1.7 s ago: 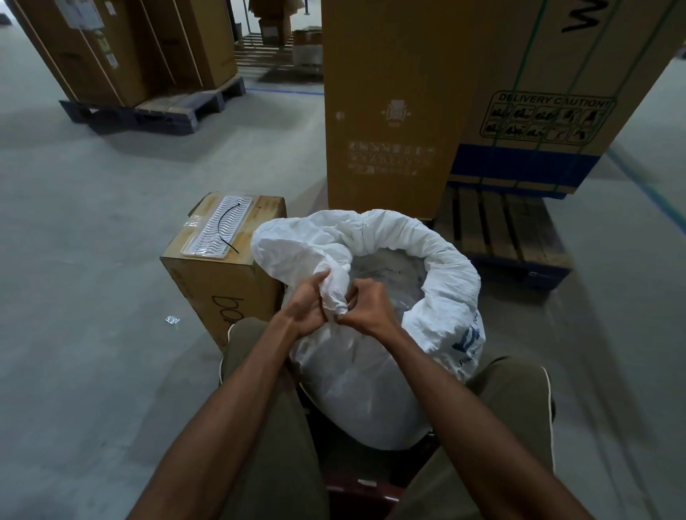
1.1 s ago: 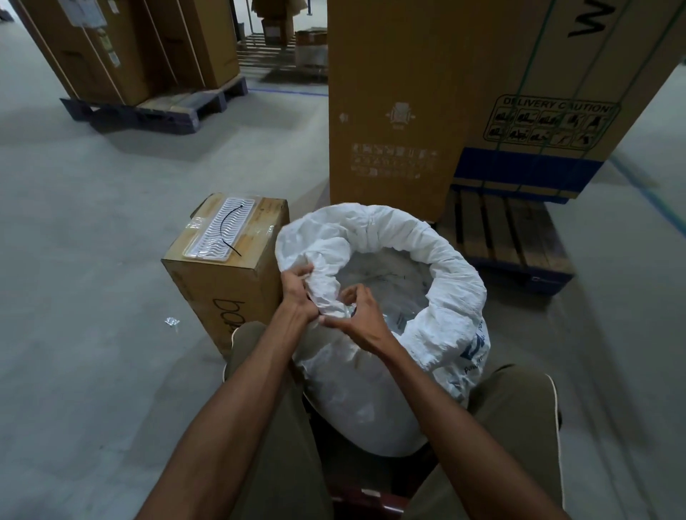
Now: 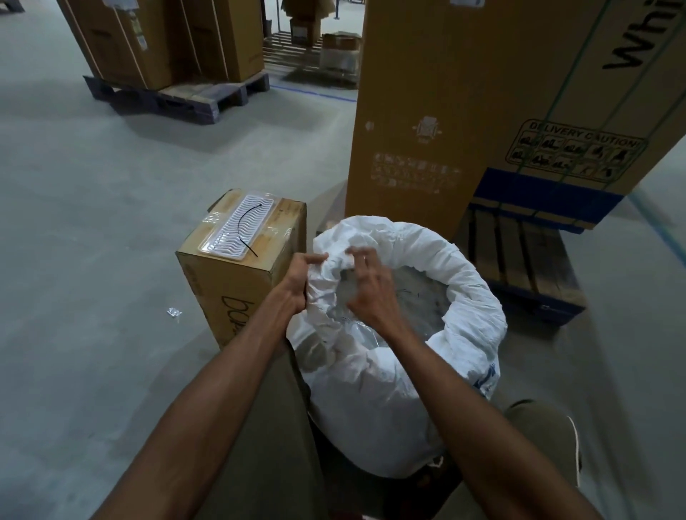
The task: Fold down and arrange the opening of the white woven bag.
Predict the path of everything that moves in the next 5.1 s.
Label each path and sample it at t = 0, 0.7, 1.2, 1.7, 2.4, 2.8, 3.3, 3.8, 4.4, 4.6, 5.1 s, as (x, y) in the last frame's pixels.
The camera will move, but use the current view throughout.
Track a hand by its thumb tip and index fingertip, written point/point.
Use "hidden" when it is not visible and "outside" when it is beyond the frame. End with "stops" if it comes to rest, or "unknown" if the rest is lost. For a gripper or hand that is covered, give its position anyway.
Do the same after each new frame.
left hand: (331, 259)/(341, 264) (343, 292)/(330, 278) (346, 290)/(330, 242) (347, 290)/(333, 269) (355, 280)/(350, 264) (386, 272)/(381, 260) (386, 271)/(385, 242) (391, 280)/(387, 265) (402, 276)/(400, 263) (406, 276)/(411, 252) (405, 280)/(413, 270)
right hand: (356, 295)/(349, 256) (355, 289)/(338, 267) (353, 279)/(347, 259) (376, 275)/(373, 262) (399, 279)/(398, 266) (397, 286)/(400, 262) (406, 267)/(410, 253) (407, 286)/(417, 260) (420, 293)/(431, 262) (431, 283)/(436, 276) (432, 297)/(451, 274)

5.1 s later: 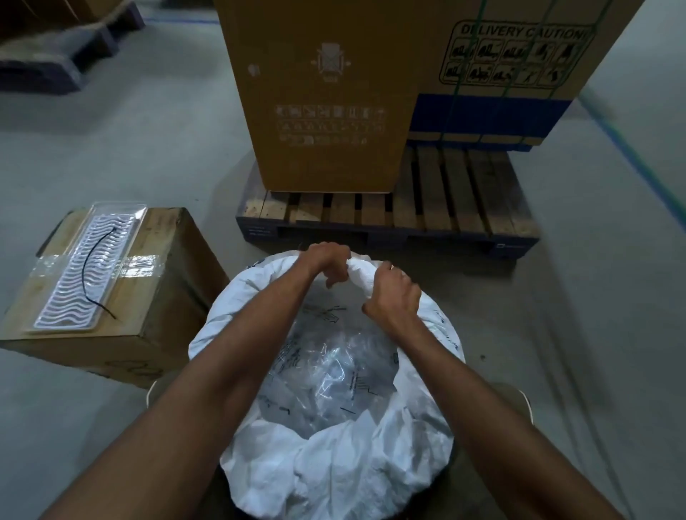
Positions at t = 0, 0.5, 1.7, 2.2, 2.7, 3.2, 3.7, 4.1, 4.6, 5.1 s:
white woven bag: (330, 384) (327, 380) (325, 371) (324, 368) (323, 364) (325, 377) (329, 407) (326, 417) stops
left hand: (332, 286)/(341, 268) (364, 287)/(362, 271) (410, 278)/(396, 284) (407, 284)/(401, 270) (429, 364)/(411, 338) (427, 389)/(417, 347) (410, 413)/(412, 391) (391, 478)/(384, 400) (370, 465)/(373, 439) (325, 473)/(338, 455)
right hand: (367, 305)/(385, 270) (373, 309)/(386, 281) (416, 279)/(403, 291) (420, 306)/(416, 315) (430, 303)/(413, 313) (427, 339)/(422, 346) (427, 365)/(416, 382) (427, 387)/(407, 392) (384, 406)/(389, 410) (401, 417)/(384, 405)

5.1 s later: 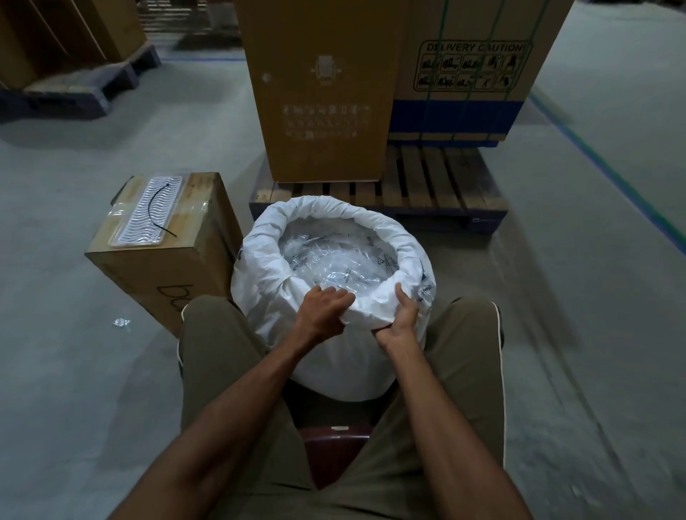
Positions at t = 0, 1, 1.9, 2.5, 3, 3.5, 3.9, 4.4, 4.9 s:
white woven bag: (334, 293) (332, 293) (327, 285) (329, 279) (324, 281) (328, 274) (329, 272) (334, 272) (335, 266)
left hand: (334, 329)/(343, 313) (275, 310)/(295, 298) (249, 277)/(263, 278) (254, 260)/(242, 277) (230, 262)/(255, 260) (269, 262)/(233, 237) (250, 260)/(251, 260) (271, 248)/(252, 229) (273, 237)/(259, 213)
right hand: (386, 282)/(376, 292) (353, 311)/(399, 323) (279, 337)/(295, 306) (297, 326)/(285, 317) (276, 278)/(258, 246) (249, 245)/(246, 239) (278, 244)/(246, 224) (280, 239)/(270, 231) (275, 223)/(278, 211)

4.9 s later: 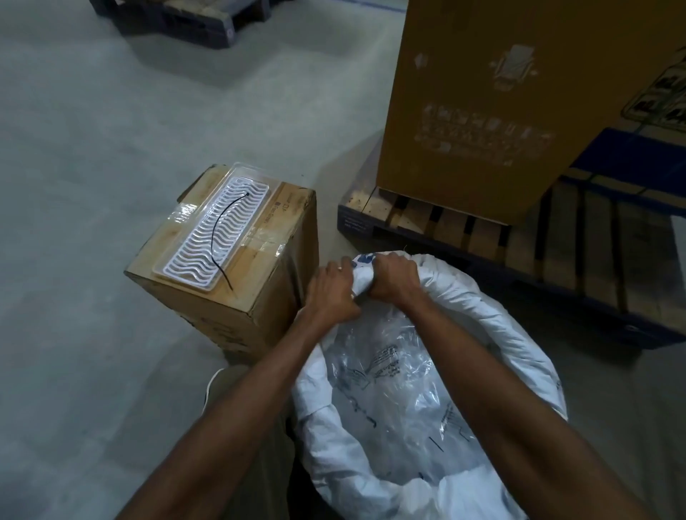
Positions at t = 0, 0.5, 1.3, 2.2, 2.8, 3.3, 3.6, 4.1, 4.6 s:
white woven bag: (427, 391) (425, 389) (424, 396) (421, 404) (424, 407) (417, 403) stops
left hand: (356, 310)/(347, 267) (372, 293)/(363, 271) (418, 309)/(429, 259) (465, 312)/(468, 286) (489, 312)/(488, 302) (516, 328)/(512, 311) (526, 338)/(504, 338) (560, 370)/(536, 358) (563, 368)/(553, 346)
right hand: (364, 289)/(373, 270) (400, 301)/(420, 268) (445, 304)/(458, 287) (486, 332)/(482, 316) (502, 308)/(499, 330) (523, 333)/(515, 349) (545, 337)/(531, 349) (547, 380)/(528, 378) (564, 404)/(540, 413)

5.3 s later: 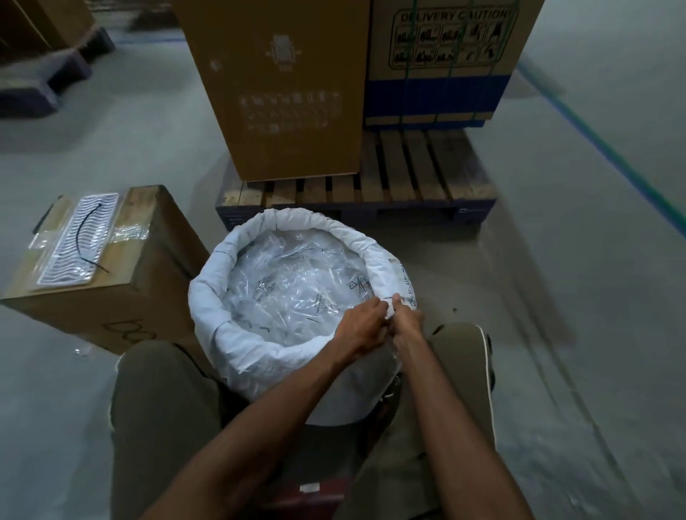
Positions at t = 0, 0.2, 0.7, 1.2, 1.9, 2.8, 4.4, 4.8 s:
white woven bag: (303, 311) (305, 317) (305, 321) (302, 329) (295, 327) (294, 322) (287, 312) (293, 304)
left hand: (386, 325)/(382, 312) (373, 355)/(367, 318) (353, 384)/(356, 365) (310, 387)/(322, 386) (257, 358)/(258, 360) (221, 335)/(228, 340) (214, 297)/(204, 304) (193, 293)/(209, 295)
right hand: (389, 294)/(394, 314) (400, 307)/(393, 308) (373, 331)/(370, 344) (352, 349)/(385, 334) (325, 390)/(316, 377) (287, 389)/(281, 370) (227, 363)/(233, 352) (216, 279)/(201, 268)

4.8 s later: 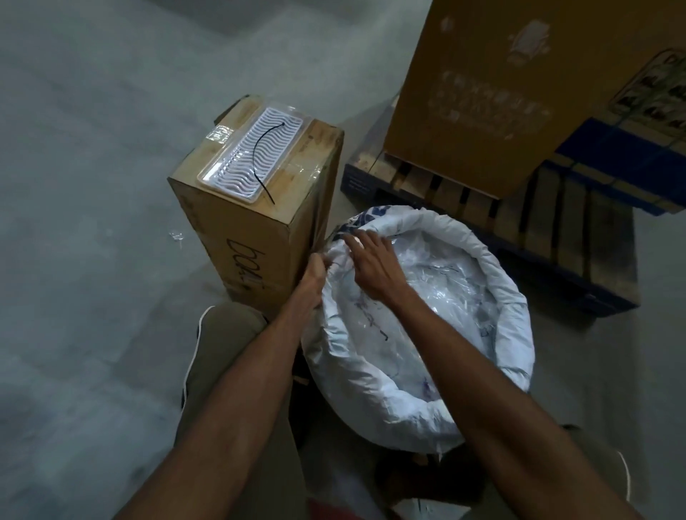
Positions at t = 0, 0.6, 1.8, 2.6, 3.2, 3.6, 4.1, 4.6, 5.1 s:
white woven bag: (418, 325) (427, 323) (425, 313) (421, 325) (420, 326) (420, 326) (408, 327) (412, 328) (416, 324)
left hand: (325, 258)/(332, 263) (341, 241)/(340, 249) (407, 219)/(397, 213) (439, 223)/(431, 221) (467, 246)/(469, 237) (476, 238)/(458, 243) (488, 278)/(481, 269) (511, 306)/(506, 285) (515, 305)/(512, 290)
right hand: (357, 259)/(347, 239) (347, 230)/(351, 232) (407, 199)/(414, 217) (454, 214)/(450, 220) (478, 235)/(467, 251) (497, 265)/(500, 286) (515, 284)/(511, 298) (526, 303)/(512, 313) (531, 321)/(523, 335)

